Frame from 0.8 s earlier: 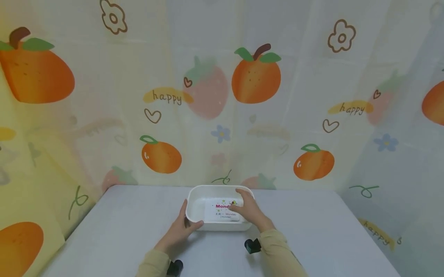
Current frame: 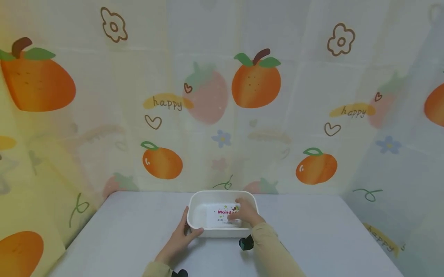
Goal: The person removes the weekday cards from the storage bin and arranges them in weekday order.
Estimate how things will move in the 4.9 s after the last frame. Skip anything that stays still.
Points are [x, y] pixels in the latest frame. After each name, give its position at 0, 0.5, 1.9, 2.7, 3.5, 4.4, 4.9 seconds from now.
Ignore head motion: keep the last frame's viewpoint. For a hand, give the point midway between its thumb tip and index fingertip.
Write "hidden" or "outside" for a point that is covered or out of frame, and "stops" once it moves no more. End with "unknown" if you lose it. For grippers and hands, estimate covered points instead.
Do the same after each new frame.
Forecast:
Monday flashcard: [223, 215] [223, 216] [233, 210] [265, 205] [271, 218] stops
right hand: [228, 207] [229, 210] [235, 200] [271, 198] [274, 210] stops

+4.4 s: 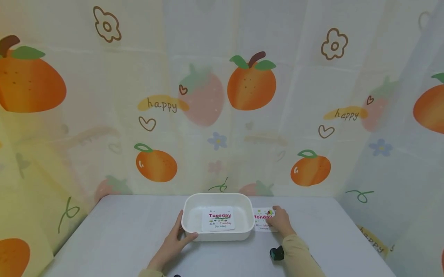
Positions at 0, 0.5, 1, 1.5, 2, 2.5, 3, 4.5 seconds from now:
right hand: [267, 214] [267, 212] [256, 200] [237, 195] [225, 201] [223, 207] [223, 210] [224, 215]

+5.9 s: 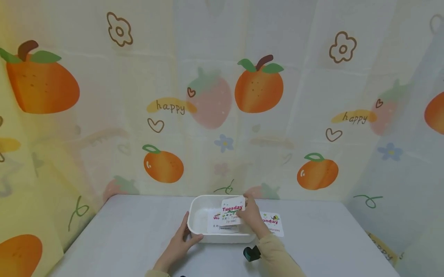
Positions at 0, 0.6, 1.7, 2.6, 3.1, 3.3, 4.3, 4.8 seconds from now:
Tuesday flashcard: [233, 212] [262, 212] [297, 225] stops
right hand: [237, 203] [267, 204] [301, 217] [300, 219] [300, 220] [300, 221] [292, 206] [263, 198]

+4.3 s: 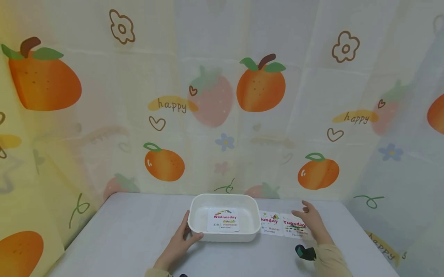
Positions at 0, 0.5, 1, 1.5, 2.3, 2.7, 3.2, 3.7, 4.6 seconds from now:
Wednesday flashcard: [225, 221] [225, 221] [225, 221] [225, 221] [225, 220] [226, 221] [226, 220] [228, 217] [241, 207]
right hand: [292, 206] [263, 197] [232, 202] [227, 210] [228, 214] [229, 216] [229, 217] [230, 212] [246, 199]

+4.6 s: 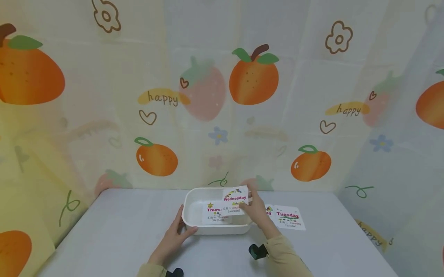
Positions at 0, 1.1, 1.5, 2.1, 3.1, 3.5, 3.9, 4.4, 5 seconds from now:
Wednesday flashcard: [235, 201] [314, 221] stops
right hand: [240, 193] [321, 217] [325, 218] [324, 216] [322, 216] [320, 216] [320, 214] [307, 200] [276, 195]

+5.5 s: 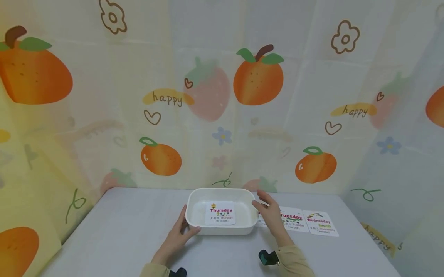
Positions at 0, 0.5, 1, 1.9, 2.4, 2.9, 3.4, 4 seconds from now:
right hand: [251, 195] [230, 197] [224, 202] [226, 207] [226, 209] [227, 212] [228, 205] [231, 201]

